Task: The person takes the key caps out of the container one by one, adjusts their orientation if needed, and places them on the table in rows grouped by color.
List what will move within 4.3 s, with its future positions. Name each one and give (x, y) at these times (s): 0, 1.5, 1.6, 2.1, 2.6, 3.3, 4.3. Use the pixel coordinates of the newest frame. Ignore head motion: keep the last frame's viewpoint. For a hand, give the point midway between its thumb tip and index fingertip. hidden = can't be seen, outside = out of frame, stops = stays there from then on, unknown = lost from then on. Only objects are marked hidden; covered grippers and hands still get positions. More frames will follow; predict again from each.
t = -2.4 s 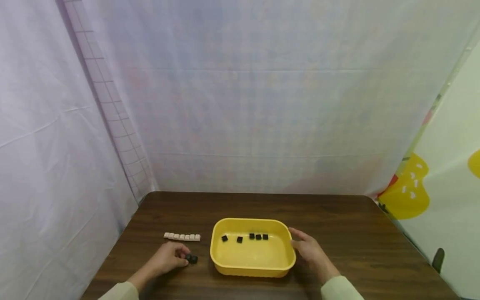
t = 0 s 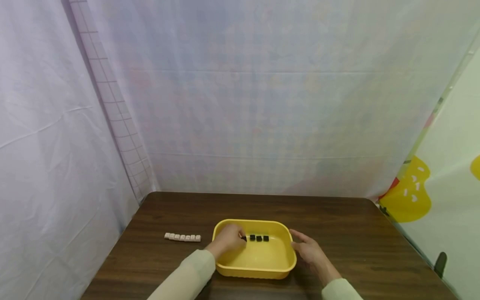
black key cap: (244, 238) (243, 227) (241, 225) (212, 222) (185, 238) (181, 256) (183, 259)
left hand: (252, 238) (252, 225) (250, 223) (222, 219) (196, 237) (191, 255) (202, 235)

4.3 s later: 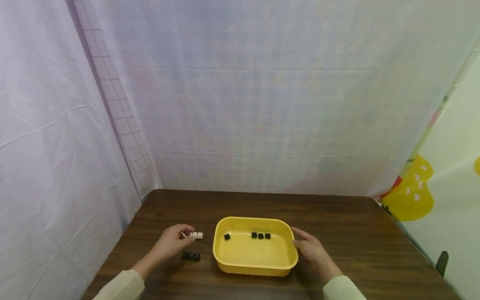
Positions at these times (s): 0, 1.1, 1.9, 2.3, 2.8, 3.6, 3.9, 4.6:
black key cap: (254, 236) (254, 236) (254, 236) (254, 234) (253, 233) (238, 225) (226, 222) (183, 241)
left hand: (204, 233) (262, 232) (262, 237) (263, 234) (263, 231) (247, 223) (236, 219) (193, 240)

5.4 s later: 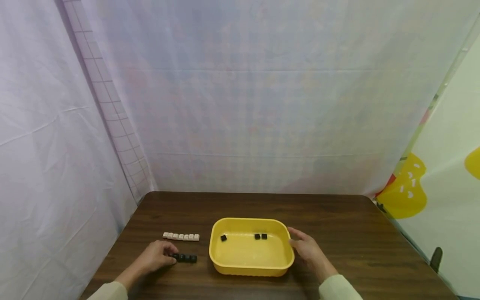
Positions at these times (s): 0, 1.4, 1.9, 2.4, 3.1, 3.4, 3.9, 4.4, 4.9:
black key cap: (257, 237) (257, 237) (257, 237) (257, 240) (257, 236) (254, 234) (247, 235) (239, 230) (222, 228)
left hand: (185, 256) (239, 221) (264, 231) (265, 237) (264, 236) (264, 234) (256, 233) (248, 227) (232, 226)

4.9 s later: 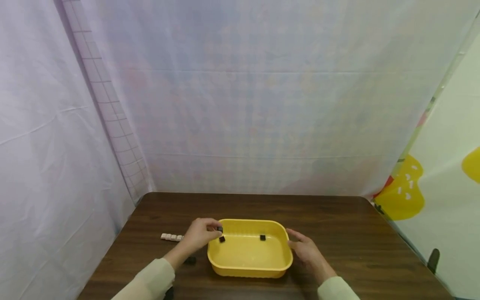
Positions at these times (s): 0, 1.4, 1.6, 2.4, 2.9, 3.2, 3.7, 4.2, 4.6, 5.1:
black key cap: (220, 229) (168, 256) stops
left hand: (230, 227) (178, 254) (178, 254) (178, 256) (179, 255) (180, 252) (214, 232) (257, 232) (268, 235) (269, 239)

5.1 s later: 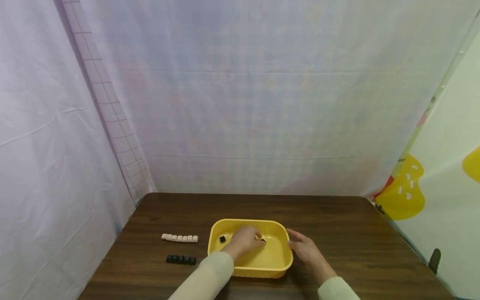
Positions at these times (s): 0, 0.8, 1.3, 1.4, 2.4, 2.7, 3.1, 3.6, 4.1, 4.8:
black key cap: (263, 240) (260, 240) (255, 242) (255, 241) (231, 234) (215, 232) (186, 236) (165, 245) (163, 255) (163, 258)
left hand: (269, 239) (265, 239) (262, 240) (262, 240) (242, 232) (225, 230) (198, 233) (177, 244) (173, 254) (174, 251)

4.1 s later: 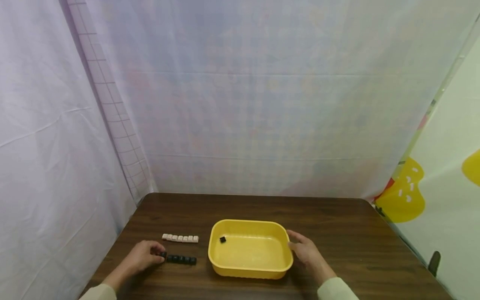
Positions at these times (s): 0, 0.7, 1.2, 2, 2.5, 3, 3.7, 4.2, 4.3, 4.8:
black key cap: (223, 239) (223, 239) (223, 239) (223, 239) (224, 240) (225, 238) (239, 232) (239, 229) (238, 228) (233, 225)
left hand: (174, 254) (175, 251) (212, 228) (234, 226) (231, 236) (233, 237) (249, 231) (248, 229) (248, 228) (245, 224)

